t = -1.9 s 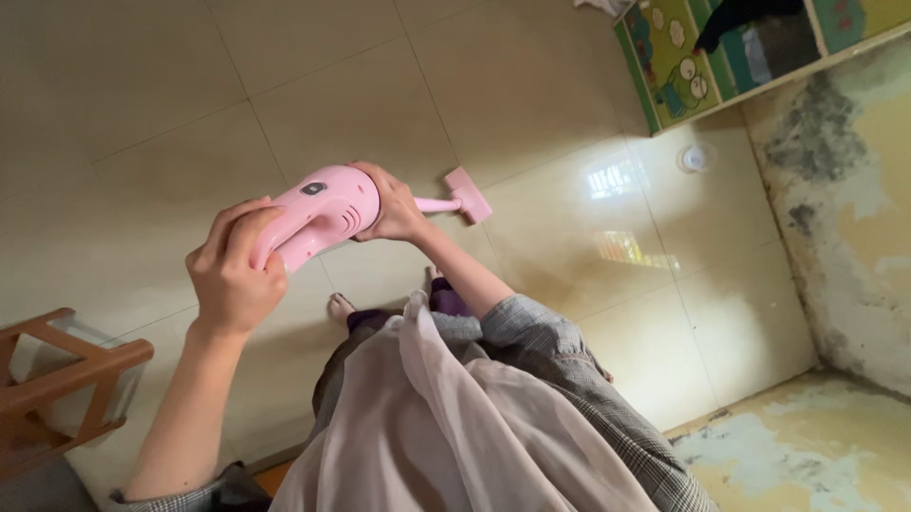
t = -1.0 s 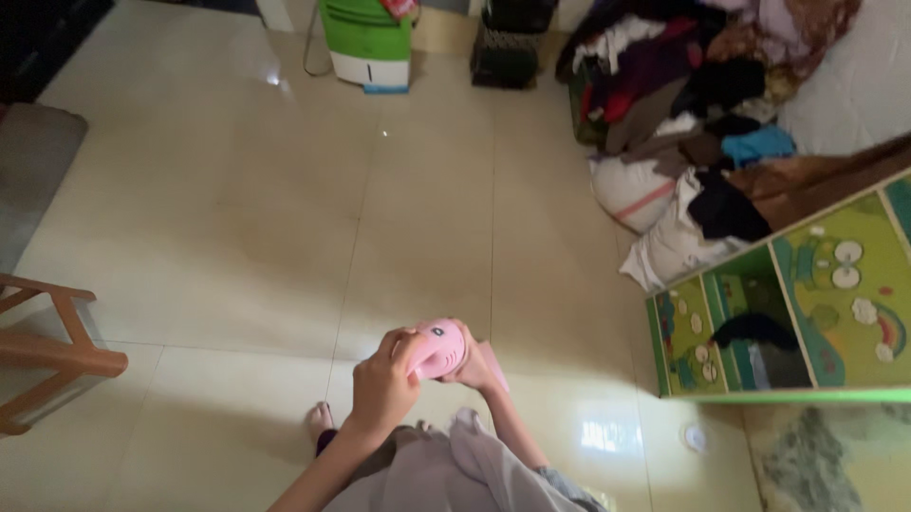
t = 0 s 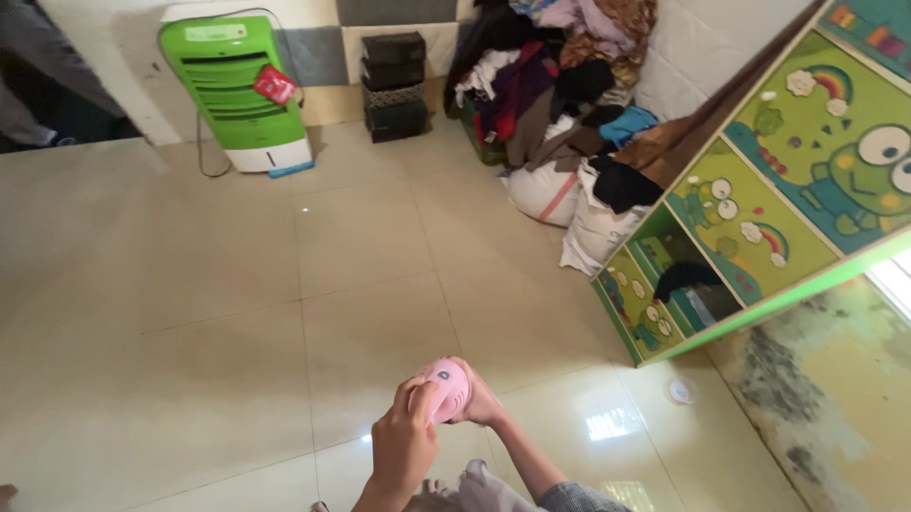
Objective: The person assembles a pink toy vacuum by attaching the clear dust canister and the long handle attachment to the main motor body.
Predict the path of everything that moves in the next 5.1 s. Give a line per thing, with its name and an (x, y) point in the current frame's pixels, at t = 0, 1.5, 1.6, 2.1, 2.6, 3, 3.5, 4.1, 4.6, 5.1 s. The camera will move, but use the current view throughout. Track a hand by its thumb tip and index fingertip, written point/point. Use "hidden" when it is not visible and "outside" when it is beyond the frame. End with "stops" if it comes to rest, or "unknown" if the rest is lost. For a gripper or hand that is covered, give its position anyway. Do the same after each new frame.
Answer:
pink vacuum motor body: (441, 390) (396, 343) (381, 340) (401, 390) (452, 357) (446, 336) (443, 333) (392, 328) (258, 350) (364, 369)
clear dust canister with pink wand and floor head: hidden (472, 370) (471, 375) (478, 387) (481, 370) (455, 358) (453, 356) (458, 344) (447, 355) (444, 357)
left hand: (425, 421)/(431, 387) (322, 374)/(345, 336) (297, 378)/(319, 337) (327, 413)/(348, 378) (418, 355)/(438, 333) (425, 324)/(441, 303) (417, 324)/(435, 301) (327, 337)/(348, 295) (163, 408)/(157, 355) (303, 400)/(319, 353)
right hand: (440, 423)/(445, 359) (451, 396)/(490, 347) (451, 400)/(491, 349) (448, 416)/(473, 357) (446, 387)/(473, 329) (424, 370)/(456, 312) (424, 370)/(456, 316) (431, 371)/(463, 318) (432, 382)/(463, 329) (425, 386)/(458, 330)

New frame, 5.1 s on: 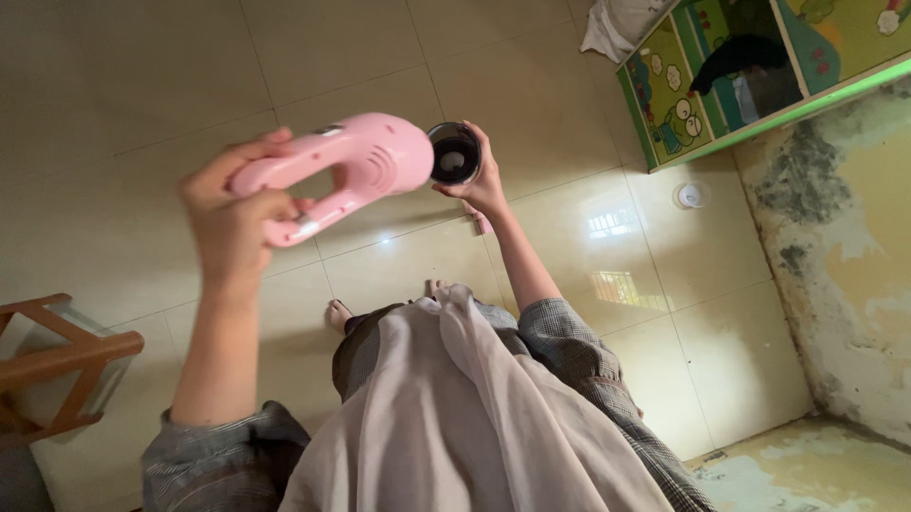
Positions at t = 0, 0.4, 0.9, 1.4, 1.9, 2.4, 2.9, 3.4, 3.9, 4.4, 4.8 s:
pink vacuum motor body: (349, 166) (407, 160) (409, 173) (374, 204) (262, 265) (248, 341) (264, 375) (272, 392) (235, 402) (221, 409) (184, 412)
clear dust canister with pink wand and floor head: (453, 155) (473, 164) (463, 183) (470, 214) (443, 248) (390, 289) (366, 287) (361, 290) (355, 280) (338, 282) (333, 276)
left hand: (283, 205)/(288, 150) (352, 175)/(364, 136) (363, 189)/(377, 152) (297, 217)/(314, 176) (148, 319)/(158, 259) (154, 396)/(164, 346) (193, 452)/(192, 401) (212, 474)/(202, 429) (180, 501)/(158, 448) (170, 502)/(148, 452) outside/(87, 459)
right hand: (433, 188)/(467, 122) (431, 195)/(469, 128) (426, 213)/(472, 148) (455, 242)/(469, 186) (473, 289)/(456, 211) (445, 313)/(397, 258) (421, 288)/(367, 265) (418, 282)/(361, 265) (400, 281)/(334, 257) (390, 275)/(325, 255) (384, 274)/(318, 256)

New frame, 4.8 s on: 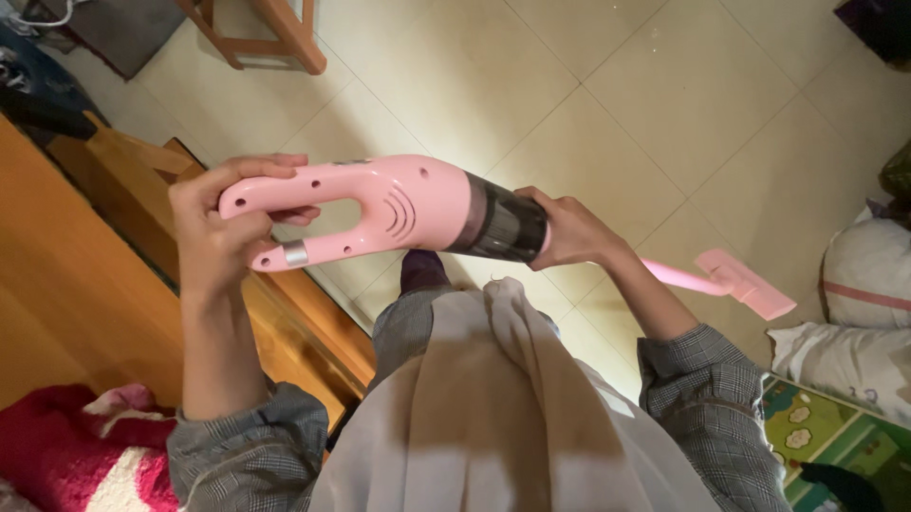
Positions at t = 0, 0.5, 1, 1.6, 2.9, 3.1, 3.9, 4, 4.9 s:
pink vacuum motor body: (359, 210) (360, 198) (381, 195) (512, 231) (422, 283) (420, 304) (485, 231) (519, 234) (640, 272)
clear dust canister with pink wand and floor head: (504, 222) (509, 220) (509, 219) (532, 240) (451, 229) (452, 253) (538, 218) (572, 219) (667, 250)
left hand: (255, 222)/(287, 171) (247, 209)/(289, 158) (285, 195)/(317, 165) (476, 256)/(495, 241) (397, 330)/(425, 318) (386, 352)/(415, 344) (427, 250)/(451, 247) (461, 258)/(487, 255) (628, 274)/(671, 269)
right hand: (534, 263)/(512, 197) (534, 263)/(512, 198) (525, 259)/(509, 194) (508, 260)/(519, 206) (411, 305)/(422, 288) (410, 317)/(417, 297) (462, 283)/(493, 272) (478, 276)/(535, 274) (648, 286)/(669, 280)

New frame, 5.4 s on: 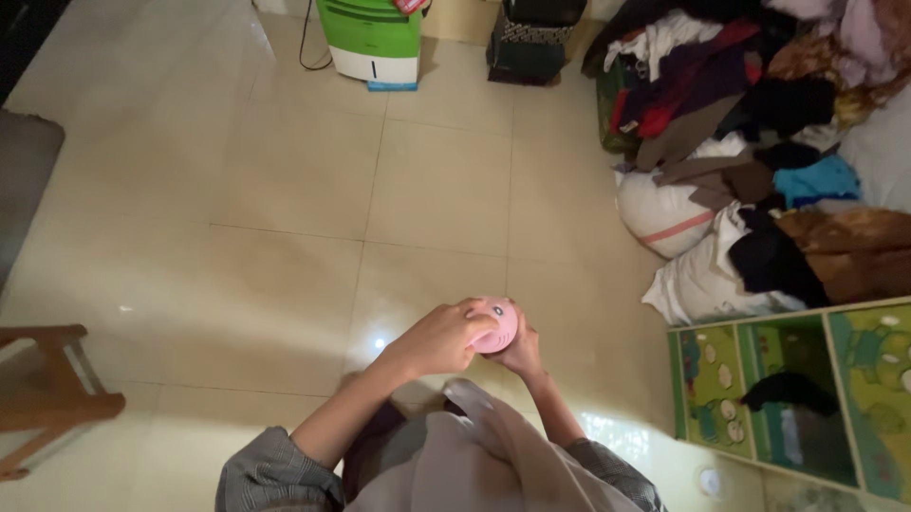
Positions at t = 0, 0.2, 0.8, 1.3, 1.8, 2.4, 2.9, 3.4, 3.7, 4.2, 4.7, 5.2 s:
pink vacuum motor body: (490, 324) (479, 333) (397, 363) (417, 369) (508, 301) (560, 219) (689, 64) outside (649, 7) (641, 102) (561, 170) (430, 210)
clear dust canister with pink wand and floor head: (494, 293) (483, 299) (448, 318) (462, 343) (531, 270) (577, 182) (710, 32) outside outside (597, 128) (546, 137) (449, 187)
left hand: (469, 343)/(492, 330) (459, 358)/(478, 348) (380, 387)/(381, 368) (400, 399)/(403, 376) (499, 338)/(501, 315) (554, 261)/(567, 233) (695, 78)/(715, 63) outside outside (683, 70)/(674, 61) (577, 169)/(557, 178) (420, 217)/(404, 219)
right hand: (477, 348)/(510, 299) (468, 356)/(491, 300) (423, 357)/(441, 310) (489, 459)/(472, 439) (512, 453)/(503, 441) (565, 276)/(575, 232) (677, 88)/(696, 53) (646, 19)/outside (633, 43)/(618, 18) (629, 126)/(604, 111) (540, 100)/(524, 99) (480, 131)/(472, 137)

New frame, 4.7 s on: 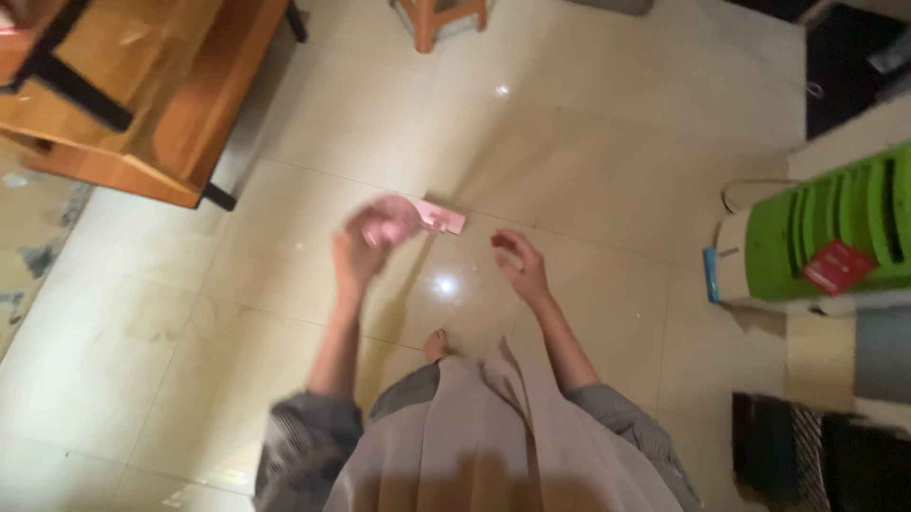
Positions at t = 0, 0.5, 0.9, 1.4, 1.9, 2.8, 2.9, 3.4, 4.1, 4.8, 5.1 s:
pink vacuum motor body: (389, 222) (371, 52) (419, 93) (425, 34) outside outside outside outside outside (463, 95) (409, 69)
clear dust canister with pink wand and floor head: (433, 220) (396, 89) (461, 123) (423, 30) outside outside outside outside outside (434, 68) (390, 45)
left hand: (384, 240)/(381, 216) (358, 27)/(362, 15) (398, 75)/(410, 67) (422, 38)/(433, 16) outside outside outside outside outside (497, 88)/(483, 84) (434, 65)/(423, 53)
right hand: (495, 256)/(498, 234) (484, 195)/(478, 184) (412, 135)/(446, 97) (434, 50)/(438, 31) outside outside outside outside outside (469, 112)/(433, 105) (418, 93)/(382, 74)

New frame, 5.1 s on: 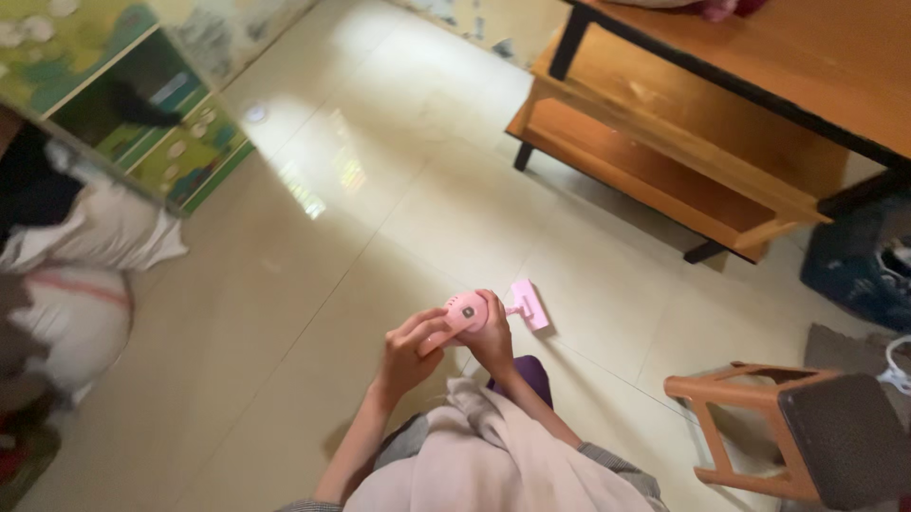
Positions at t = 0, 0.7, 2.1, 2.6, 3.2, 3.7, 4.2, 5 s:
pink vacuum motor body: (458, 317) (625, 213) (848, 156) (828, 169) (850, 178) (813, 209) (733, 333) (641, 425)
clear dust canister with pink wand and floor head: (512, 309) (654, 244) (767, 239) (759, 237) (773, 250) (733, 276) (647, 378) (604, 473)
left hand: (436, 341)/(445, 327) (623, 211)/(650, 195) (829, 132)/(857, 137) (815, 133)/(845, 138) (842, 134)/(863, 147) (808, 162)/(827, 175) (737, 294)/(747, 312) (678, 384)/(682, 424)
right hand: (447, 330)/(478, 292) (599, 239)/(630, 210) (734, 197)/(792, 248) (739, 212)/(788, 235) (750, 221)/(801, 247) (714, 251)/(764, 278) (636, 347)/(677, 387) (617, 411)/(587, 457)

